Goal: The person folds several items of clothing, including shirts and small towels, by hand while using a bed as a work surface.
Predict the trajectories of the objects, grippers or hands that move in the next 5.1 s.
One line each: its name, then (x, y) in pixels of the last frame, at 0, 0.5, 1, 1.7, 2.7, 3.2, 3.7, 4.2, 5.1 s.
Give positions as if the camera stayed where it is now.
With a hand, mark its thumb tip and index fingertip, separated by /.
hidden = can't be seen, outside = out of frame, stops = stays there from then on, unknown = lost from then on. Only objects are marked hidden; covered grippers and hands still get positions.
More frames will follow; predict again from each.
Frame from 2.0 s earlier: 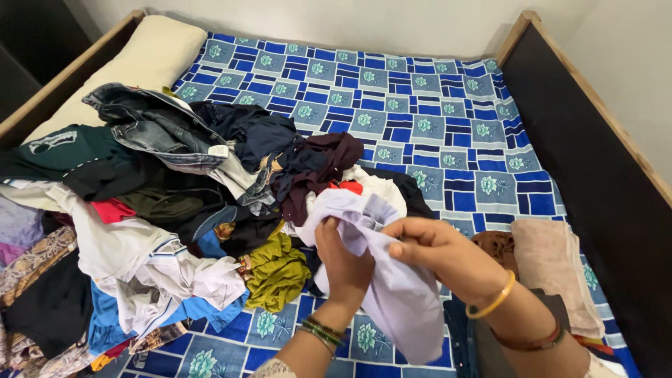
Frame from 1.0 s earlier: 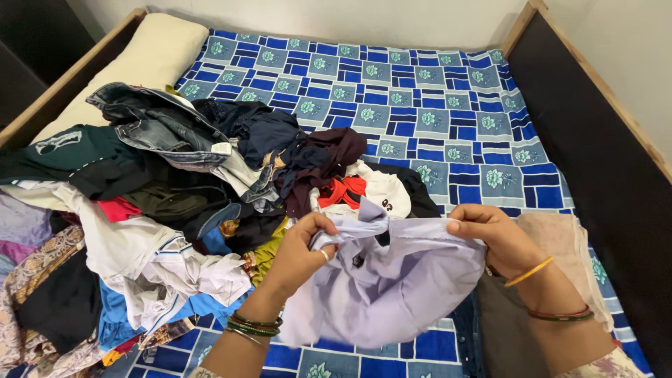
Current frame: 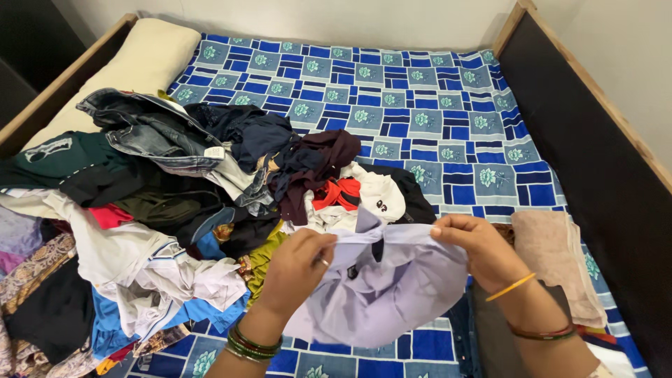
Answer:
lavender collared shirt: (378, 283) (369, 309) (377, 302) (376, 312) (363, 288) (375, 295) (359, 294) (375, 318) (361, 320)
left hand: (333, 248)/(334, 239) (366, 274)/(373, 256) (375, 284)/(378, 261) (372, 275)/(374, 261) (342, 244)/(352, 226) (290, 239)/(294, 228) (349, 284)/(369, 261) (363, 292)/(371, 274) (354, 280)/(354, 268)
right hand: (435, 232)/(434, 237) (390, 253)/(386, 262) (391, 270)/(386, 259) (389, 275)/(389, 263) (386, 263)/(397, 257) (395, 251)/(397, 253) (402, 250)/(396, 252) (387, 271)/(383, 275) (374, 269)/(372, 253)

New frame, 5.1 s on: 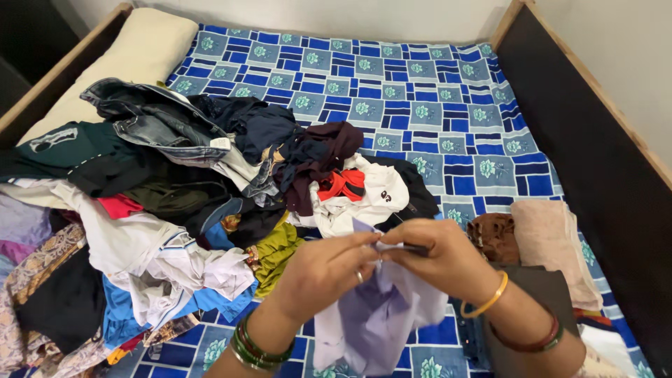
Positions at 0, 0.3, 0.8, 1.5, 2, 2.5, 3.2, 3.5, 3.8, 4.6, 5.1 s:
lavender collared shirt: (378, 307) (345, 290) (334, 301) (369, 253) (417, 276) (433, 278) (434, 277) (430, 280) (423, 293) (401, 274) (400, 272)
left hand: (371, 268)/(372, 255) (356, 255)/(354, 240) (340, 246)/(338, 235) (303, 219)/(294, 214) (402, 246)/(416, 227) (421, 243)/(429, 227) (427, 248)/(430, 238) (430, 254)/(424, 247) (428, 246)/(430, 225) (341, 223)/(345, 209) (363, 231)/(368, 219)
right hand: (388, 258)/(386, 242) (372, 253)/(376, 241) (359, 255)/(368, 252) (421, 230)/(424, 233) (425, 231)/(420, 228) (427, 233)/(417, 234) (433, 238)/(421, 232) (436, 247)/(433, 237) (438, 245)/(442, 235) (435, 246)/(437, 241) (440, 239)/(437, 234)

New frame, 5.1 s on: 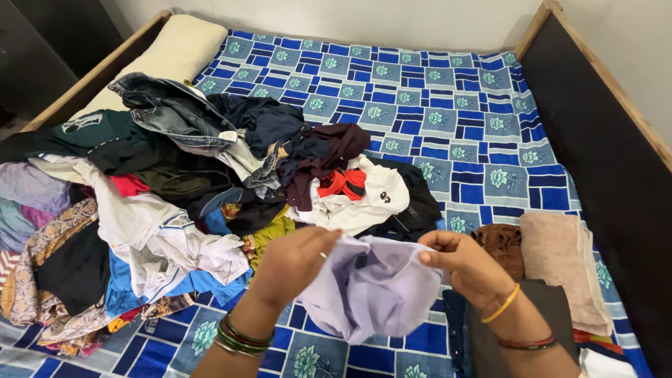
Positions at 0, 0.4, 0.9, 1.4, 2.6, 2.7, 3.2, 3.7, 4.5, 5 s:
lavender collared shirt: (370, 289) (376, 314) (384, 311) (378, 317) (374, 275) (367, 267) (350, 254) (420, 263) (373, 244) (374, 206)
left hand: (331, 244)/(337, 232) (385, 271)/(390, 259) (385, 279)/(387, 266) (386, 280)/(375, 275) (344, 215)/(349, 197) (338, 206)/(349, 188) (293, 219)/(305, 192) (320, 267)/(329, 251) (319, 210)/(320, 205) (398, 122)/(405, 122)
right hand: (420, 258)/(419, 253) (405, 253)/(408, 224) (403, 264)/(405, 232) (400, 271)/(404, 243) (418, 266)/(417, 251) (413, 286)/(418, 259) (421, 222)/(416, 215) (434, 196)/(431, 193) (495, 146)/(504, 129) (384, 302)/(383, 293)

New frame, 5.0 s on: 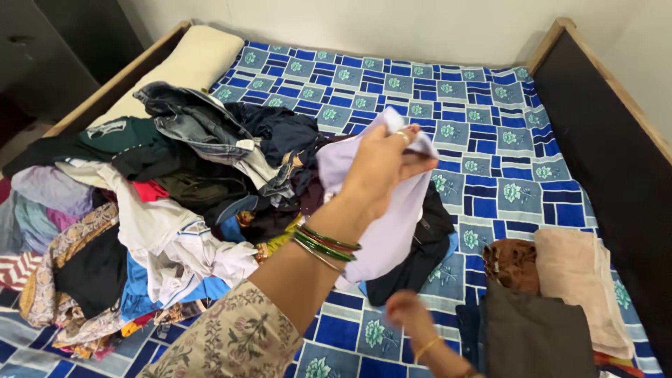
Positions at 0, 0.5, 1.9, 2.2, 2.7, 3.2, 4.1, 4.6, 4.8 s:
lavender collared shirt: (383, 210) (375, 207) (400, 252) (394, 253) (334, 237) (296, 287) (405, 354) (424, 360) (379, 345)
left hand: (408, 130)/(414, 130) (308, 119)/(323, 119) (393, 271)/(367, 257) (323, 225)/(318, 217) (272, 216)/(272, 207) (277, 252)/(269, 245) outside outside outside/(313, 368)
right hand: (388, 310)/(387, 301) (409, 257)/(402, 254) (391, 177)/(404, 177) (388, 205)/(402, 186) (389, 216)/(393, 204) (351, 228)/(355, 231) (505, 277)/(494, 264) (391, 261)/(381, 262) (342, 272)/(336, 271)

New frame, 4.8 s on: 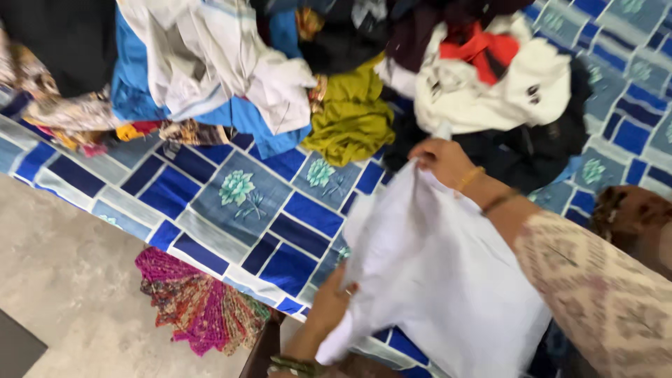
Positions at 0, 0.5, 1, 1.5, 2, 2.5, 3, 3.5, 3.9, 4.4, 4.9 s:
lavender collared shirt: (441, 268) (340, 212) (352, 207) (359, 186) (375, 200) (371, 199) (372, 201) (376, 208) (366, 198) (356, 193) (370, 192)
left hand: (356, 283)/(346, 257) (268, 223)/(262, 212) (259, 273)/(258, 277) (268, 200)/(273, 194) (299, 162)/(293, 147) (286, 204)/(278, 202) (292, 216)/(287, 211) (339, 233)/(338, 197) (293, 195)/(307, 192) (290, 177)/(301, 191) (294, 191)/(293, 168)
right hand: (421, 162)/(414, 157) (331, 120)/(323, 103) (395, 325)/(393, 308) (435, 266)/(431, 261) (456, 261)/(459, 251) (436, 296)/(435, 288) (433, 293)/(438, 283) (398, 278)/(411, 252) (342, 183)/(354, 177) (325, 227)/(319, 221) (374, 224)/(371, 212)

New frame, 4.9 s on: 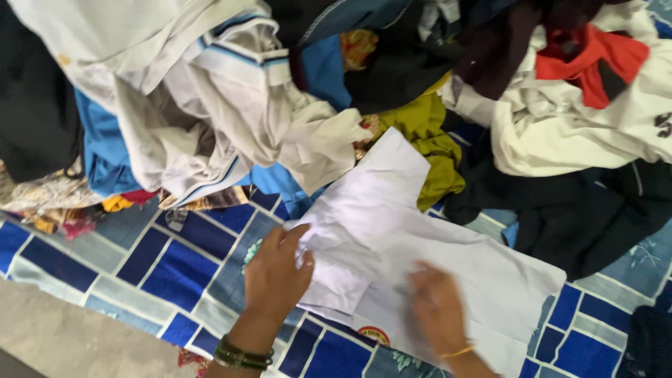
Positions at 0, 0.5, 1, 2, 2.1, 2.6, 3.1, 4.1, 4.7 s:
lavender collared shirt: (415, 257) (422, 255) (416, 280) (406, 279) (406, 277) (406, 278) (416, 280) (411, 272) (408, 275)
left hand: (308, 256)/(304, 225) (390, 120)/(389, 88) (328, 244)/(343, 227) (332, 226)/(331, 193) (332, 230)/(330, 193) (334, 232)/(334, 190) (301, 270)/(342, 246) (299, 265)/(329, 254) (332, 222)/(336, 191)
right hand: (417, 288)/(412, 273) (516, 248)/(519, 228) (526, 291)/(530, 288) (509, 328)/(497, 310) (488, 320)/(485, 296) (500, 301)/(518, 276) (368, 291)/(356, 274) (364, 280)/(358, 273) (377, 238)/(376, 239)

